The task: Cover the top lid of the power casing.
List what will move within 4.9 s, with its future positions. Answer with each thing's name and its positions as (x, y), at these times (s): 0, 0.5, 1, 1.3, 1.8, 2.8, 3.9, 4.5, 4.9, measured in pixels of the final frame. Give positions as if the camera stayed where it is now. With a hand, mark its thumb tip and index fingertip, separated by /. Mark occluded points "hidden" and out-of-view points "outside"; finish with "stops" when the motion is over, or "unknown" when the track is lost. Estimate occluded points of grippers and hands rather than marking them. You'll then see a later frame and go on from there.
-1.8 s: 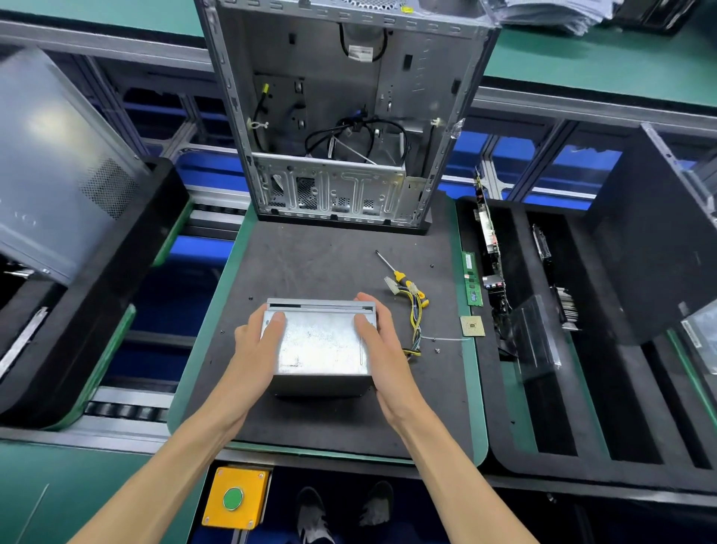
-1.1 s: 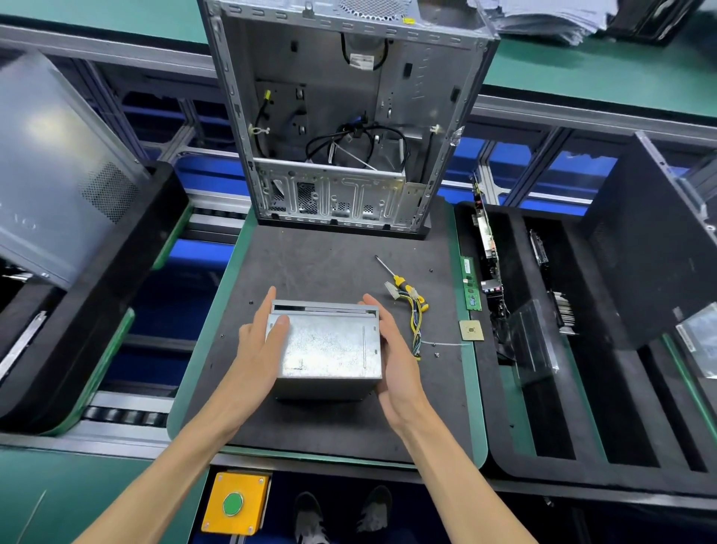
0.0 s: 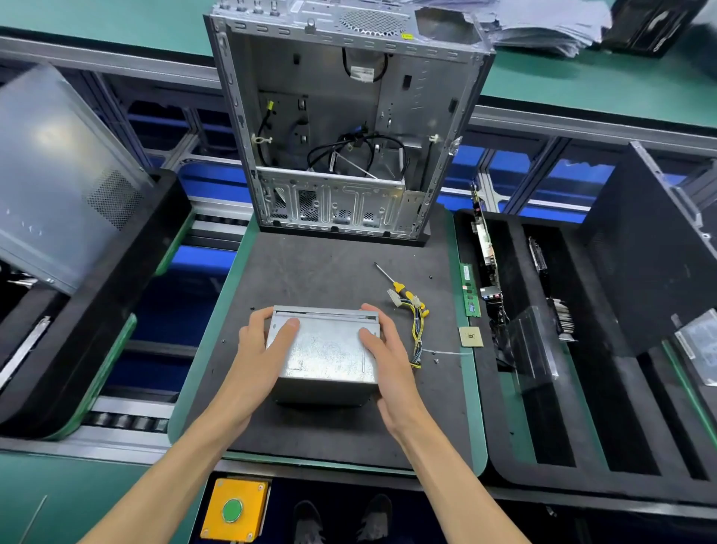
left hand: (294, 318)/(288, 308) (275, 310)/(290, 304) (273, 315)/(299, 304) (276, 310)/(294, 302) (279, 322)/(276, 299) (342, 323)/(325, 321) (351, 324)/(334, 330) (287, 322)/(276, 293) (278, 319)/(284, 307)
right hand: (357, 333)/(355, 307) (372, 332)/(360, 309) (369, 326)/(359, 308) (370, 328)/(358, 309) (380, 326)/(363, 309) (355, 341)/(374, 310) (362, 332)/(363, 315) (360, 329)/(351, 316) (362, 328)/(350, 314)

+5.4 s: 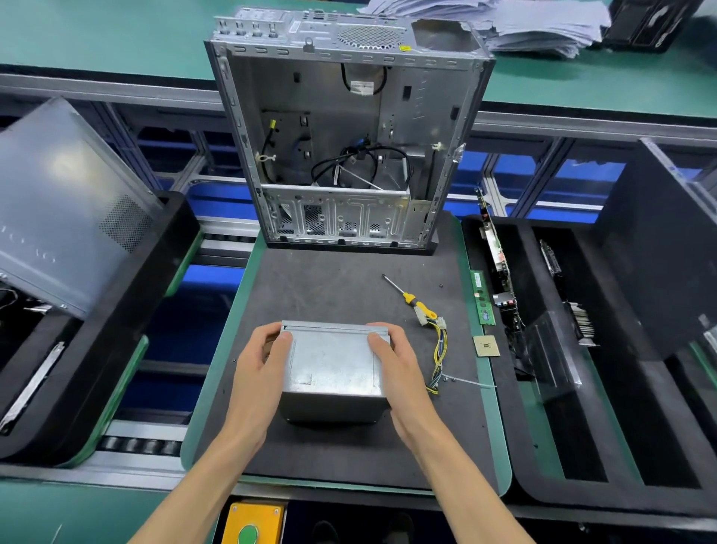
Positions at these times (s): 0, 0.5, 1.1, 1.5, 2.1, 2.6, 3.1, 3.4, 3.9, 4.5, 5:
silver metal power supply box: (333, 370) (332, 371) (339, 373) (337, 373) (338, 374) (338, 375) (335, 378) (325, 370) (320, 324) (303, 312) (292, 331)
left hand: (284, 334)/(290, 322) (285, 330)/(294, 327) (361, 412)/(352, 326) (357, 416)/(352, 332) (359, 409)/(352, 332) (362, 410)/(348, 330) (346, 414)/(340, 335) (339, 414)/(323, 328) (333, 360)/(302, 269) (293, 314)/(270, 246) (266, 310)/(276, 317)
right hand: (368, 338)/(360, 329) (370, 340)/(362, 334) (369, 340)/(363, 334) (365, 340)/(360, 335) (348, 412)/(366, 331) (349, 407)/(366, 331) (344, 412)/(368, 328) (347, 412)/(373, 324) (409, 355)/(399, 312) (426, 327)/(409, 290) (395, 282)/(380, 252)

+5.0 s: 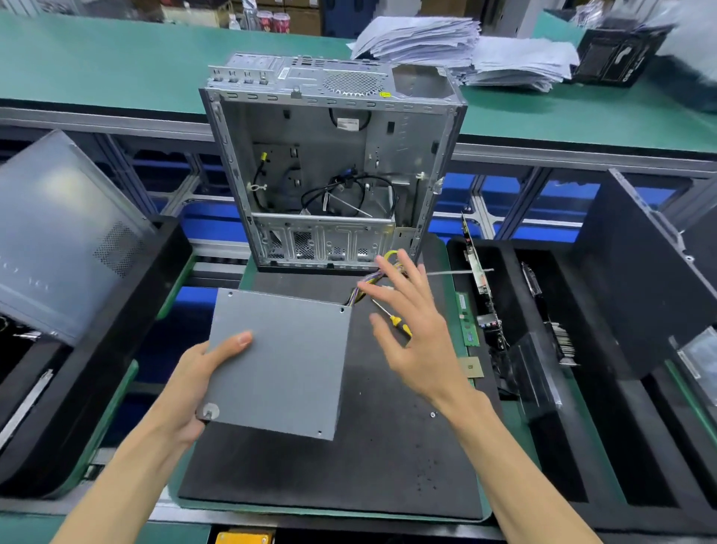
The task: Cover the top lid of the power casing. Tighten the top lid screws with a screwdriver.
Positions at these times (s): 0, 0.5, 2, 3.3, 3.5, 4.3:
silver metal power supply box: (278, 361) (300, 356) (333, 374) stops
left hand: (252, 343)/(264, 346) (278, 345)/(289, 341) (316, 351)/(317, 380) (313, 350)/(273, 395) (313, 349)/(279, 395) (353, 348)/(364, 348)
right hand: (376, 312)/(362, 284) (358, 340)/(360, 312) (367, 350)/(371, 350) (372, 349)/(368, 364) (373, 348)/(368, 352) (428, 342)/(431, 332)

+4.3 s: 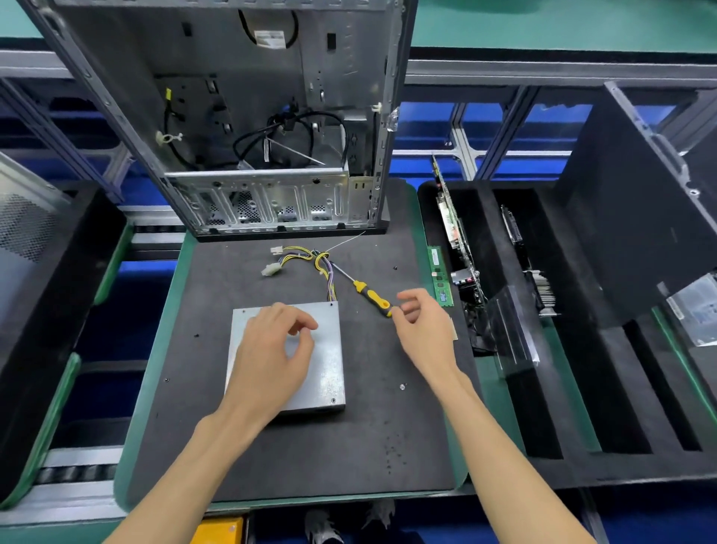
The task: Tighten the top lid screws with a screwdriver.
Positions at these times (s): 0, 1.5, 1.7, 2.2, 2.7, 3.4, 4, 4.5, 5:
yellow and black screwdriver: (364, 290) (457, 314) (459, 317) (437, 342) (418, 344) (397, 336) (381, 311) (356, 341) (336, 364)
small screw: hidden hidden hidden (381, 307) (364, 319) (325, 326) (322, 341) (336, 390) hidden
left hand: (302, 331)/(314, 331) (410, 373)/(407, 376) (409, 358)/(413, 364) (382, 311)/(389, 311) (353, 320)/(367, 321) (317, 327)/(327, 332) (313, 345)/(316, 346) (334, 387)/(332, 392) (328, 392)/(328, 395)
right hand: (395, 310)/(399, 298) (469, 311)/(465, 329) (465, 310)/(463, 332) (444, 326)/(437, 352) (424, 325)/(443, 363) (407, 329)/(389, 325) (372, 306)/(360, 319) (345, 345)/(342, 357) (323, 366)/(324, 375)

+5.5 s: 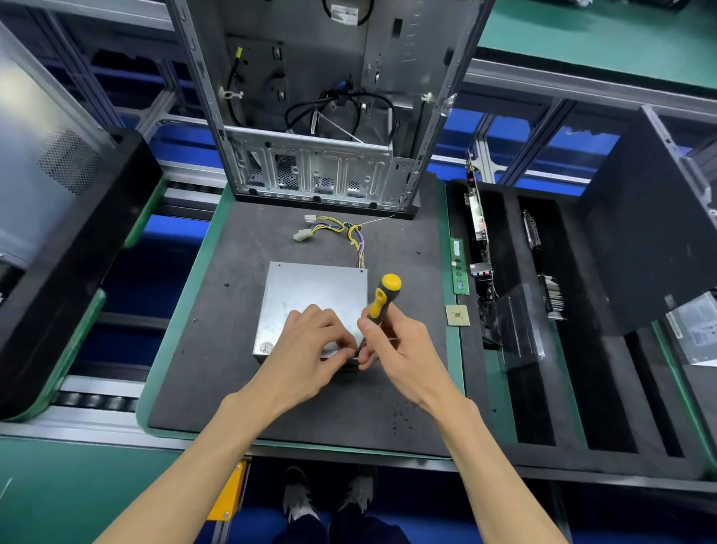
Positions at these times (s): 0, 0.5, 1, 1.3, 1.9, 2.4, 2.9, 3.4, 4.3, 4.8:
yellow and black screwdriver: (378, 307) (361, 311) (368, 316) (373, 319) (376, 322) (361, 319) (360, 311) (356, 325) (368, 321) (381, 327)
left hand: (352, 348)/(352, 349) (369, 308)/(367, 290) (390, 313)/(408, 286) (363, 310)/(408, 284) (368, 315)/(409, 296) (368, 314)/(395, 281) (372, 302)/(349, 296) (369, 319)/(379, 305) (385, 318)/(395, 302) (351, 274)/(374, 272)
right hand: (362, 317)/(359, 325) (342, 333)/(353, 337) (352, 342)/(353, 345) (347, 341)/(360, 343) (350, 339)/(361, 346) (342, 343)/(348, 329) (340, 309)/(329, 302) (346, 324)/(341, 311) (355, 319)/(373, 318) (366, 316)/(336, 299)

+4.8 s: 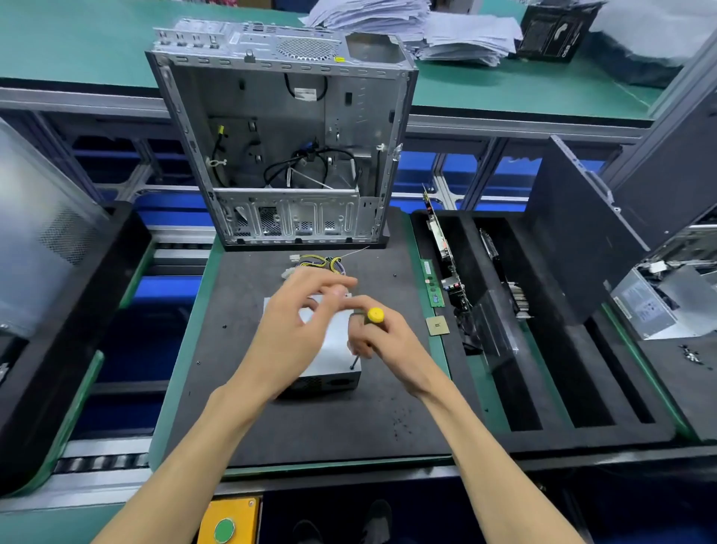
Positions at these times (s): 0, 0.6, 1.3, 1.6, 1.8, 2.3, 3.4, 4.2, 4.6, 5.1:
yellow and black screwdriver: (369, 332) (357, 345) (351, 334) (349, 332) (353, 334) (358, 333) (533, 322) (570, 368) (557, 348) (484, 302)
left hand: (338, 288)/(356, 285) (292, 363)/(317, 363) (307, 386)/(323, 403) (307, 384)/(322, 400) (304, 384)/(322, 397) (303, 384)/(324, 393) (426, 353)/(439, 357) (484, 397)/(484, 397) (503, 384)/(509, 381) (437, 293)/(443, 292)
right hand: (355, 325)/(328, 314) (356, 324)/(346, 343) (347, 304)/(341, 319) (344, 306)/(321, 326) (350, 305)/(346, 323) (359, 303)/(341, 321) (542, 310)/(535, 323) (584, 363)/(580, 371) (569, 344)/(565, 350) (496, 295)/(490, 304)

